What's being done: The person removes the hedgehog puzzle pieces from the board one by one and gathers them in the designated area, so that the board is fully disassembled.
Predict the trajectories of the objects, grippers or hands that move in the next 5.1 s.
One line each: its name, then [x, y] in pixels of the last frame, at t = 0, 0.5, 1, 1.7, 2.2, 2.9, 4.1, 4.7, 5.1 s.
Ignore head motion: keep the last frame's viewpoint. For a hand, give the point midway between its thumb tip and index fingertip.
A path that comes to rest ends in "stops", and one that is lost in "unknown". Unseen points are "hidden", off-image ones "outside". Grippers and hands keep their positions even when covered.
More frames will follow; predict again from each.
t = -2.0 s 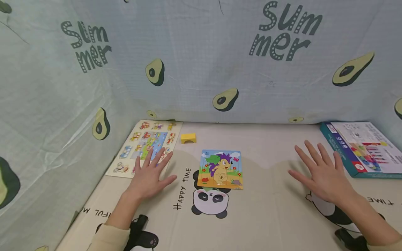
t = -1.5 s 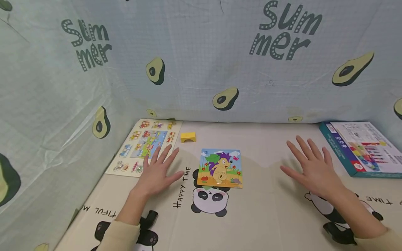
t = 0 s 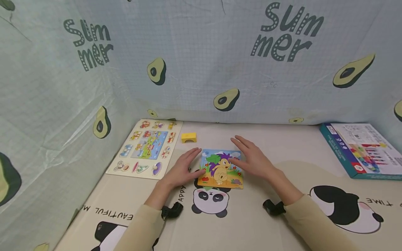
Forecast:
blue and green corner puzzle piece: [209, 156] [209, 156] [209, 156] [211, 157] [211, 157] [212, 157] [213, 156] [214, 155] [217, 153]
left hand: [200, 160] [201, 163] [202, 166] [203, 166] stops
right hand: [228, 150] [213, 149] [207, 152] [206, 156] [208, 158] [208, 158] [209, 155] [209, 152] [214, 150]

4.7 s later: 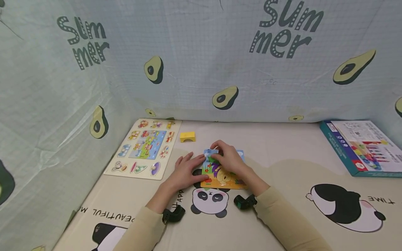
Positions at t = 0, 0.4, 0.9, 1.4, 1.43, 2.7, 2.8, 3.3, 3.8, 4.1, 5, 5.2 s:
blue and green corner puzzle piece: [213, 154] [216, 152] [232, 145] [250, 148] [251, 148] [254, 152] stops
right hand: [208, 152] [213, 149] [229, 143] [247, 145] [248, 145] [251, 153] [251, 153] [251, 154] [250, 154] [250, 154] [249, 149] [244, 148]

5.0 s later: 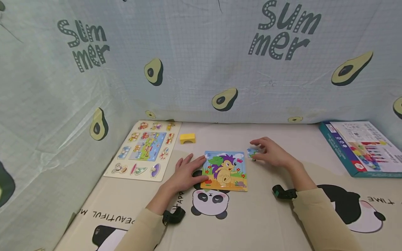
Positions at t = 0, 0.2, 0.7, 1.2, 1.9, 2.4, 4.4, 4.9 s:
green and purple puzzle piece: [224, 158] [224, 158] [224, 158] [224, 158] [224, 158] [223, 158] [225, 156] [232, 151]
right hand: [249, 150] [243, 149] [228, 153] [219, 157] [220, 160] [220, 160] [222, 155] [231, 148]

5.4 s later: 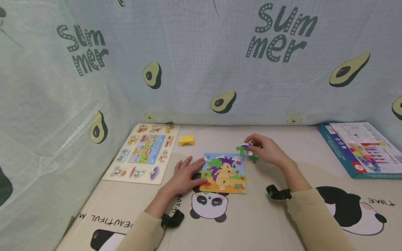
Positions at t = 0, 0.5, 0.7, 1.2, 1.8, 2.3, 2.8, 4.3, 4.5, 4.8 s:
green and purple puzzle piece: [246, 149] [258, 152] [263, 154] [266, 155] stops
right hand: [244, 146] [257, 149] [262, 150] [265, 151] [264, 155] [264, 156] [264, 153] [234, 158] stops

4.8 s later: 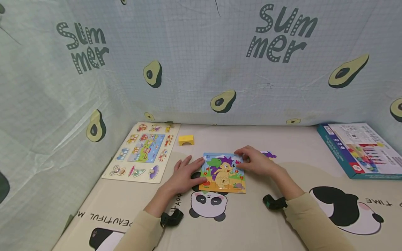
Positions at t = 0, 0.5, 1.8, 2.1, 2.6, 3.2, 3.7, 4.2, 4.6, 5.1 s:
sky and butterfly corner puzzle piece: [237, 160] [237, 161] [236, 159] [236, 158] [252, 153] [270, 153] [281, 155] stops
right hand: [233, 160] [232, 162] [232, 156] [234, 155] [249, 150] [268, 150] [277, 152] [279, 152] [279, 154] [278, 157]

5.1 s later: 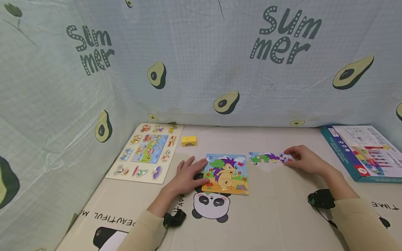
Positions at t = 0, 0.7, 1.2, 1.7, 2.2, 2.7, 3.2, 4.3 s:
right hand: [281, 158] [268, 151] [246, 151] [229, 156] [215, 163] [213, 169] stops

